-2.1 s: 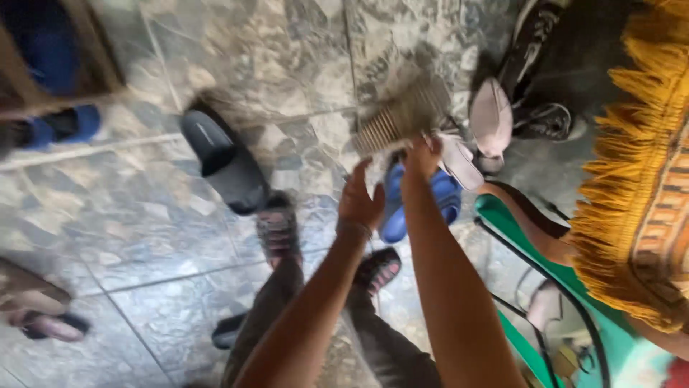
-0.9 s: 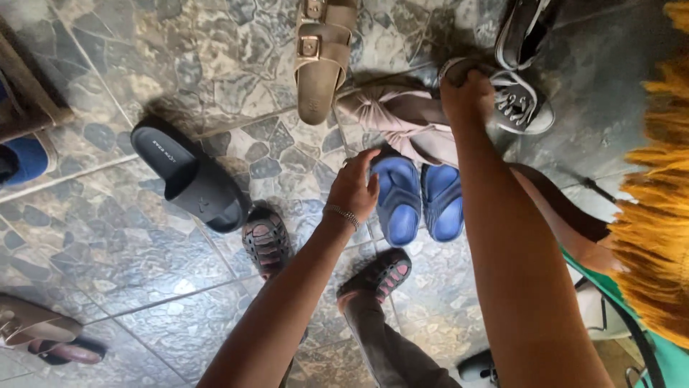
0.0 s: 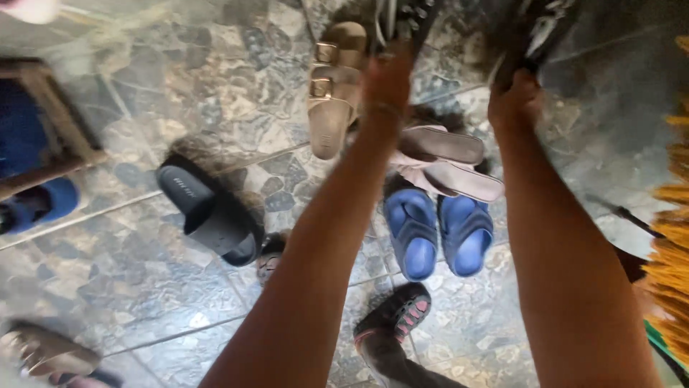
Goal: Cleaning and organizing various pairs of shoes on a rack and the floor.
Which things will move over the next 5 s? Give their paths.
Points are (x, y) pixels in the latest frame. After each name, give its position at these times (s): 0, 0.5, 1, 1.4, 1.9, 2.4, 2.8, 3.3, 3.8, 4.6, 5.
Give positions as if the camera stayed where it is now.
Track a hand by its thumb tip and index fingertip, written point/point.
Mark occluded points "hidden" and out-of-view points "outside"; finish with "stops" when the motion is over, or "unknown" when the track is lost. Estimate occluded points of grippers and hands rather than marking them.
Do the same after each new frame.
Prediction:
dark canvas sneaker with white toe cap: (405, 24) (418, 37) outside outside outside outside outside outside outside (20, 375) (27, 351)
dark canvas sneaker with white toe cap: (532, 45) (524, 175) outside outside outside outside outside outside outside outside outside
left hand: (399, 73)/(400, 43) (398, 103)/(391, 85) outside outside outside outside outside outside outside outside outside
right hand: (490, 91)/(518, 71) (566, 173)/(554, 176) outside outside outside outside outside outside outside outside outside

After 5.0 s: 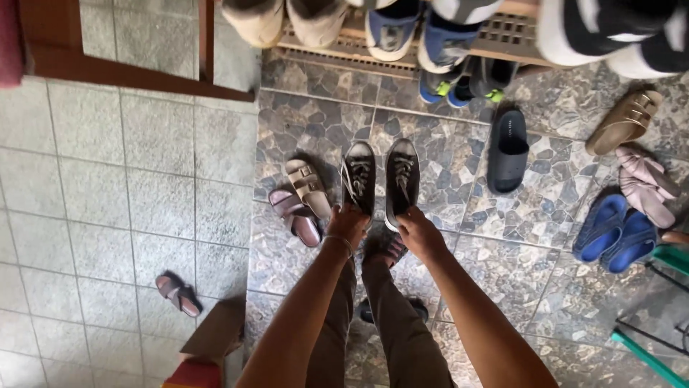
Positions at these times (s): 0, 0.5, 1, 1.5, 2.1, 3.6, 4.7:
dark canvas sneaker with white toe cap: (358, 181) (377, 154) (375, 157) (375, 157) (375, 157) (375, 157) (390, 131)
dark canvas sneaker with white toe cap: (402, 181) (395, 152) (393, 160) (393, 160) (393, 160) (393, 160) (419, 127)
small bright blue shoe: (431, 91) (431, 91) (426, 89) (426, 106) (312, 65) (300, 41) hidden
small bright blue shoe: (460, 96) (460, 96) (464, 98) (461, 119) (352, 77) (326, 40) (326, 44)
left hand: (366, 236)/(365, 224) (373, 191)/(374, 190) (418, 127)/(427, 103) (417, 140)/(423, 127) (298, 115)/(299, 98) (292, 64)/(282, 41) (382, 168)/(378, 152)
right hand: (400, 228)/(398, 218) (399, 198)/(395, 186) (443, 111)/(444, 96) (444, 150)/(446, 132) (332, 120)/(324, 100) (312, 63)/(310, 46) (399, 157)/(406, 156)

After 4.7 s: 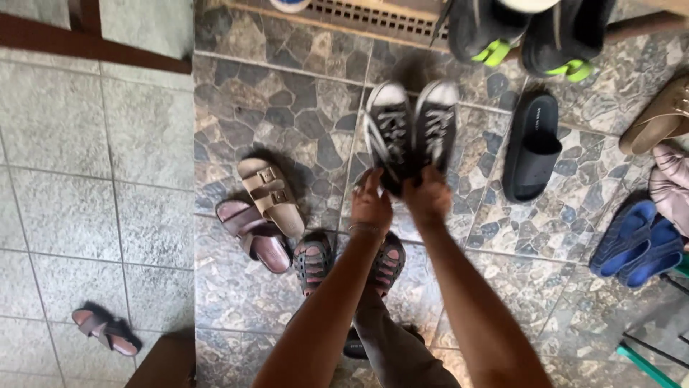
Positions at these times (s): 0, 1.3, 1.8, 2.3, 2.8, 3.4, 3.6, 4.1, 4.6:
dark canvas sneaker with white toe cap: (389, 131) (423, 64) (435, 55) (435, 55) (435, 55) (435, 55) (435, 55) hidden hidden
dark canvas sneaker with white toe cap: (435, 129) (481, 75) (477, 65) (477, 65) (477, 65) (477, 65) (477, 65) hidden hidden
left hand: (385, 192)/(379, 168) (447, 77)/(451, 66) (382, 168)/(370, 133) outside unknown
right hand: (411, 176)/(420, 174) (484, 85)/(502, 70) (480, 202)/(486, 208) outside unknown

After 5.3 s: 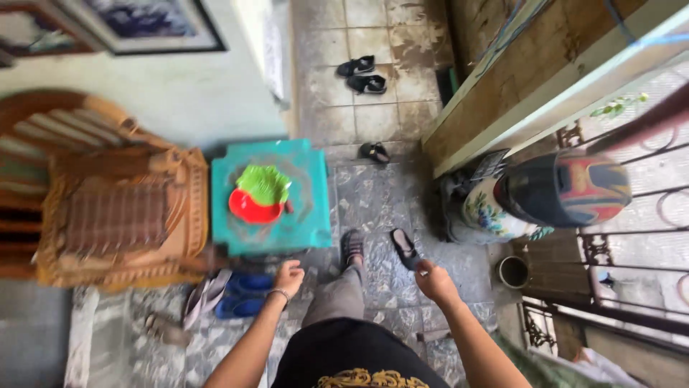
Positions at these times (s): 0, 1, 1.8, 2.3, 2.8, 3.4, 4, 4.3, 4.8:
black sneaker with white swoosh: (367, 84) (367, 84) (367, 84) (367, 84) (367, 84) (397, 105) (473, 86) (506, 38) outside
black sneaker with white swoosh: (356, 67) (356, 67) (356, 67) (356, 67) (356, 67) (387, 88) (432, 73) (478, 31) (549, 9)
left hand: (304, 273)/(299, 264) (396, 190)/(390, 184) (417, 140)/(410, 139) (455, 153)/(450, 158) (417, 123)/(412, 130) (424, 117)/(422, 125) (459, 126)/(452, 132) (480, 102)/(473, 108) (576, 48)/(569, 55)
right hand: (419, 278)/(418, 271) (478, 150)/(475, 148) (448, 111)/(444, 112) (440, 117)/(438, 120) (405, 108)/(401, 109) (415, 100)/(412, 97) (426, 84)/(422, 89) (457, 54)/(455, 67) (528, 10)/(527, 21)

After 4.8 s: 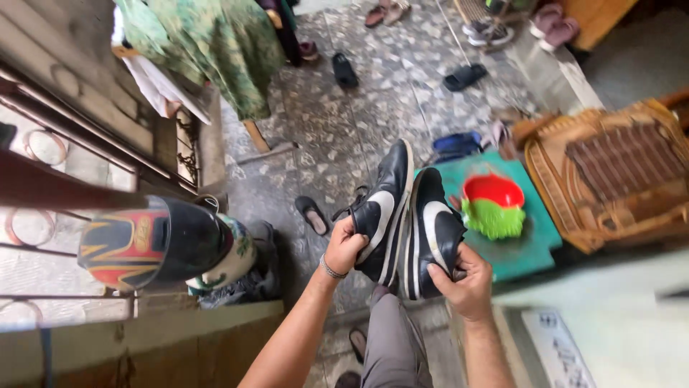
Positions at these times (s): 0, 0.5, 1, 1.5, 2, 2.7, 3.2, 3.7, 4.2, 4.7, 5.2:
black sneaker with white swoosh: (383, 211) (392, 80) (394, 14) outside outside outside outside outside outside hidden hidden
black sneaker with white swoosh: (433, 232) (430, 99) (426, 42) outside outside outside outside outside outside hidden hidden
left hand: (364, 240)/(376, 226) (367, 140)/(375, 124) (378, 106)/(374, 91) (365, 34)/(377, 17) outside outside outside outside outside stops
right hand: (432, 267)/(435, 248) (420, 149)/(423, 130) (419, 101)/(410, 74) (427, 23)/(429, 9) outside outside outside outside outside outside outside

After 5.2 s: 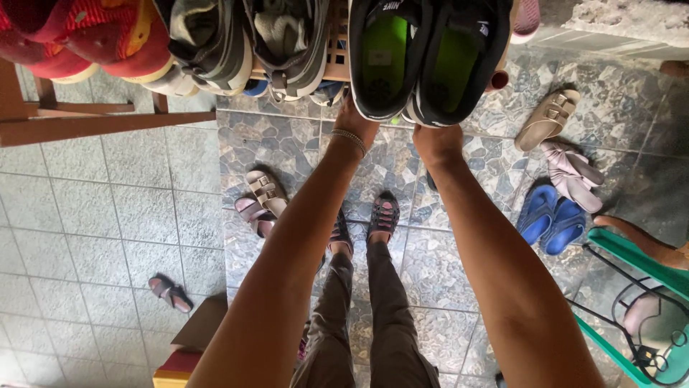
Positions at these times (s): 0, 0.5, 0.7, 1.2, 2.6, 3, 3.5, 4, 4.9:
blue strap sneaker with white sole: hidden (292, 87) (278, 82) (245, 80) (275, 92) stops
blue strap sneaker with white sole: (327, 94) (327, 94) (327, 94) (276, 79) hidden (318, 89) stops
left hand: (376, 108)/(380, 90) (311, 93)/(281, 72) (290, 87)/(269, 57) (273, 83)/(257, 59) (362, 115)/(359, 95) (331, 239)/(358, 229) (293, 352)/(305, 351) outside outside
right hand: (420, 120)/(421, 105) (396, 135)/(412, 104) (357, 132)/(358, 109) (315, 92)/(319, 65) (412, 118)/(427, 102) (343, 286)/(345, 248) (476, 266)/(491, 266) unknown

